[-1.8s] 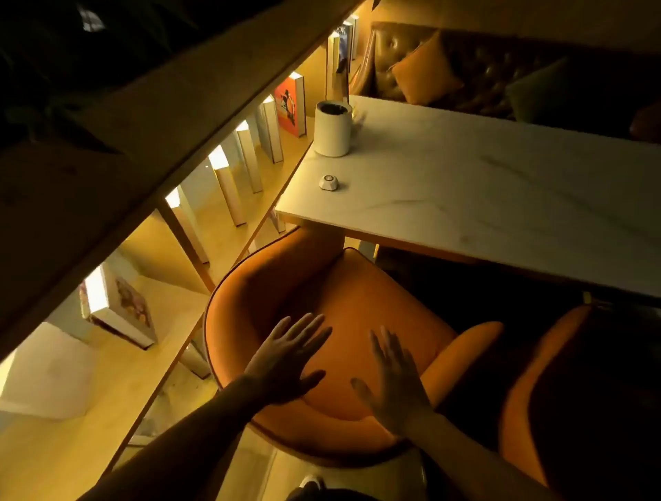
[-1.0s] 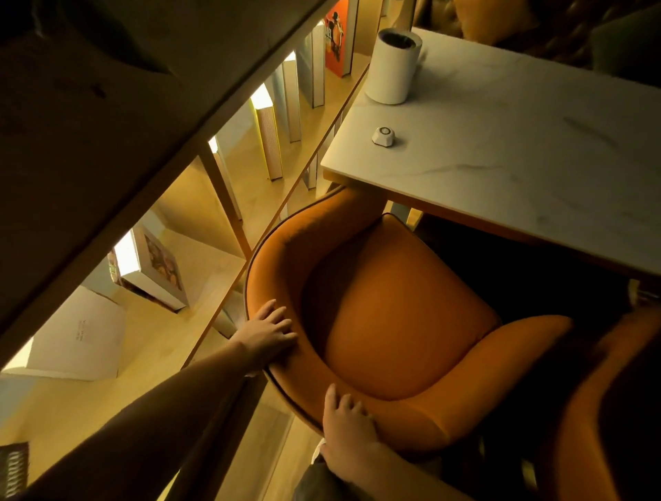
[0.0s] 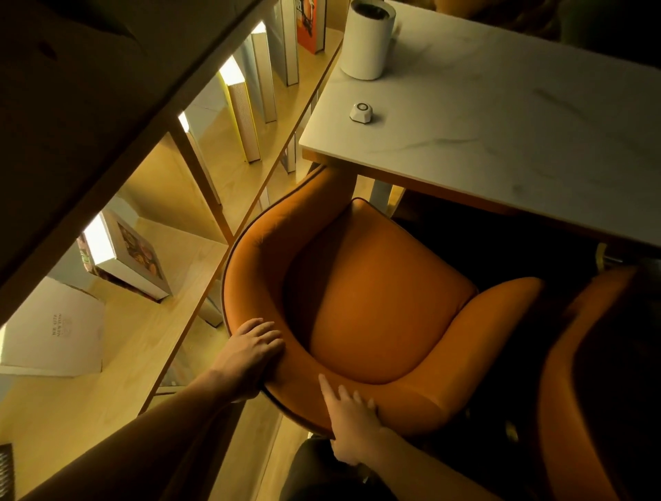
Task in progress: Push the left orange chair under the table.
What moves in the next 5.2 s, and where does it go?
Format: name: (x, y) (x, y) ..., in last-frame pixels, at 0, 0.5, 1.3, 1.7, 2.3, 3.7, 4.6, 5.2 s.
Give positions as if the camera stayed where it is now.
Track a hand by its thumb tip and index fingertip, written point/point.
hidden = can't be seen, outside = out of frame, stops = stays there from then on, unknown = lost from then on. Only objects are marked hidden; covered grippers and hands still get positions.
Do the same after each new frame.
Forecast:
orange leather tub chair: (356, 302) (359, 304) (364, 312) (357, 317) (354, 309) (361, 283) stops
left hand: (269, 373)/(290, 340) (273, 363)/(286, 341) (279, 367)/(288, 352) (283, 397)/(292, 379) (294, 393)/(299, 372) (323, 372)/(325, 343) (322, 384)/(324, 350) (297, 391)/(323, 347)
right hand: (338, 440)/(321, 375) (333, 441)/(319, 376) (349, 449)/(320, 387) (362, 474)/(326, 410) (373, 456)/(335, 396) (412, 411)/(364, 362) (413, 418)/(370, 361) (350, 410)/(362, 355)

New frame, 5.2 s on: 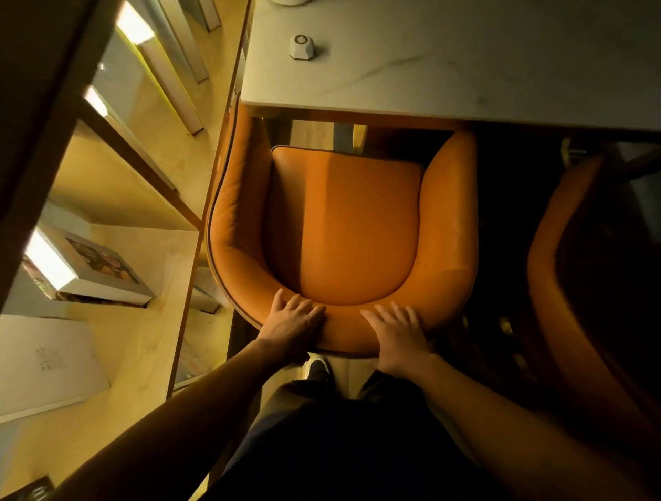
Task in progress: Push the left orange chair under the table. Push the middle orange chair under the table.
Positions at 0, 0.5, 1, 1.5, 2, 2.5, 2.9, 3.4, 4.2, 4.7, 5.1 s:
orange leather tub chair: (343, 238) (341, 251) (341, 251) (344, 238) (348, 220) (347, 218) (345, 220) (341, 217) (426, 189) stops
orange leather tub chair: (604, 294) (604, 294) (604, 294) (604, 294) (604, 294) (604, 294) (604, 294) (604, 294) (604, 294) outside outside
left hand: (309, 354)/(323, 308) (320, 356)/(322, 351) (328, 367)/(337, 339) (334, 346)/(338, 319) (341, 310)/(345, 286) (345, 303)/(347, 281) (343, 311)/(349, 276) (354, 327)/(340, 295) (531, 317)/(519, 294) (556, 324)/(581, 300) (532, 283)/(565, 294)
right hand: (362, 358)/(362, 306) (391, 370)/(366, 334) (392, 368)/(374, 344) (397, 341)/(374, 323) (386, 309)/(377, 289) (391, 308)/(376, 284) (387, 319)/(371, 278) (390, 316)/(392, 278) (604, 379)/(630, 362) (605, 387)/(636, 375) (607, 397)/(633, 374)

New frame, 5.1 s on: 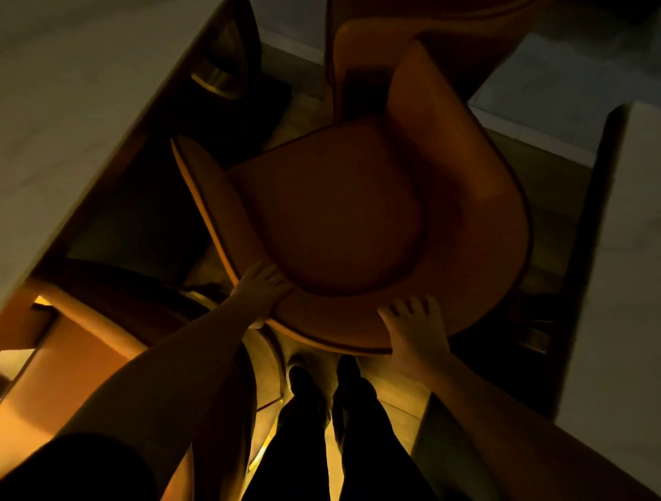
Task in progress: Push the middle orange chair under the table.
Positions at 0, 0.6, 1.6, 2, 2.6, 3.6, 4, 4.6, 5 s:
orange leather tub chair: (359, 217) (348, 230) (358, 217) (359, 221) (340, 239) (313, 239) (315, 244) (337, 243) (346, 244)
left hand: (265, 316)/(294, 281) (278, 337)/(299, 307) (295, 358)/(316, 312) (275, 317)/(292, 280) (280, 327)/(283, 319) (273, 357)/(280, 327) (265, 357)/(278, 330) (306, 399)/(307, 342) (350, 402)/(347, 346)
right hand: (387, 347)/(379, 302) (389, 362)/(379, 318) (452, 359)/(445, 318) (370, 372)/(369, 320) (360, 378)/(355, 334) (364, 381)/(350, 338) (355, 393)/(348, 348) (365, 400)/(367, 359) (452, 389)/(444, 326)

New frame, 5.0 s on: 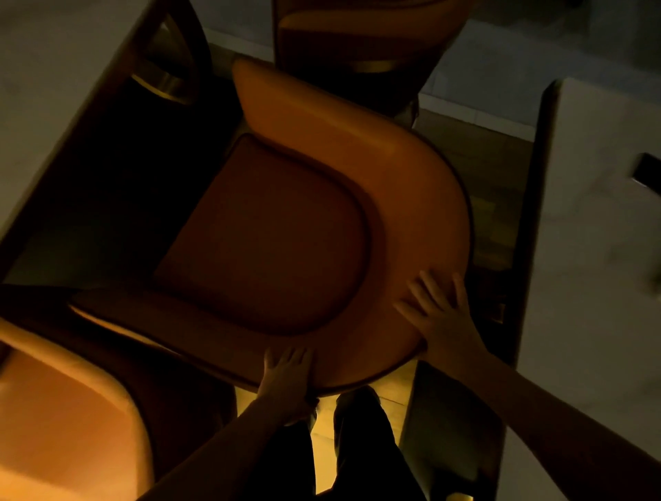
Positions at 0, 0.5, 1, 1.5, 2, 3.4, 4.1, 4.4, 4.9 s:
orange leather tub chair: (299, 240) (297, 234) (260, 192) (251, 189) (236, 211) (215, 204) (241, 199) (241, 199) (254, 178)
left hand: (319, 397)/(313, 342) (312, 389)/(311, 337) (279, 329)/(274, 288) (276, 326)/(274, 287) (261, 341)/(264, 316) (244, 318)/(247, 293) (314, 312)/(279, 279) (319, 306)/(281, 275) (363, 246)/(327, 239)
right hand: (414, 371)/(403, 310) (409, 358)/(393, 313) (368, 280)/(348, 241) (359, 276)/(343, 236) (368, 325)/(344, 282) (332, 259)/(306, 237) (376, 200)/(334, 191) (375, 206)/(334, 191) (372, 151)/(331, 156)

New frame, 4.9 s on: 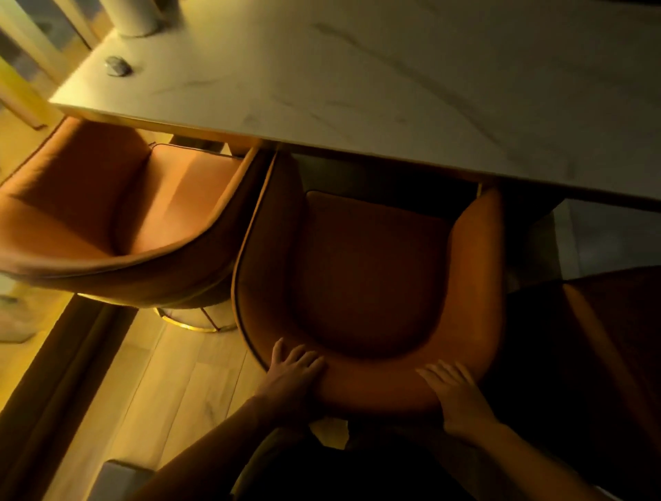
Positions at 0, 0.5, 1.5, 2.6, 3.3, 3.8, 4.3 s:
orange leather tub chair: (370, 289) (374, 288) (366, 285) (366, 266) (368, 262) (370, 272) (369, 247)
left hand: (315, 408)/(323, 368) (325, 384)/(339, 361) (307, 397)/(323, 373) (323, 366)/(334, 361) (324, 358)/(335, 344) (313, 365)/(323, 358) (335, 336)/(341, 316)
right hand: (433, 410)/(416, 361) (422, 408)/(408, 361) (417, 416)/(394, 368) (424, 380)/(406, 339) (421, 381)/(407, 338) (417, 397)/(396, 354) (422, 358)/(407, 320)

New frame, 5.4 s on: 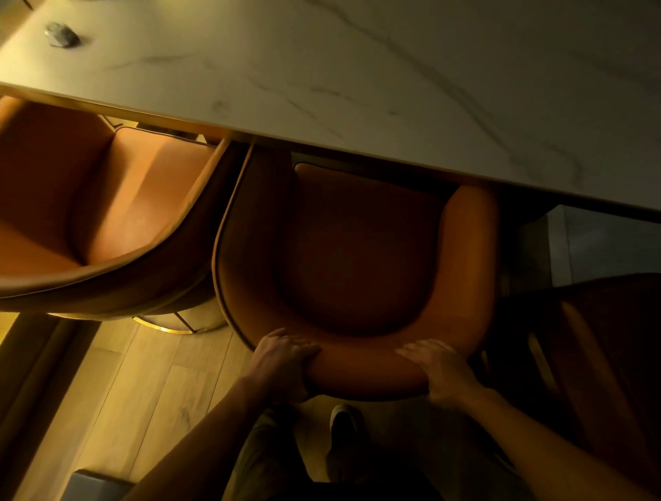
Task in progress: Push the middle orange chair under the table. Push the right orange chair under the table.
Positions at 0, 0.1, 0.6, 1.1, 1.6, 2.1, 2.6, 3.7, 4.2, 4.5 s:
orange leather tub chair: (357, 267) (358, 263) (364, 255) (368, 258) (369, 249) (368, 254) (360, 256) (478, 261) (478, 261) hidden
left hand: (319, 384)/(321, 355) (319, 383)/(322, 354) (337, 374)/(336, 335) (339, 380)/(337, 333) (336, 373)/(335, 337) (331, 376)/(335, 330) (338, 388)/(341, 330) (609, 435)/(620, 410) unknown
right hand: (417, 383)/(395, 342) (419, 380)/(396, 340) (432, 365)/(404, 327) (354, 386)/(357, 330) (354, 380)/(359, 330) (353, 381)/(358, 331) (354, 383)/(369, 332) outside unknown

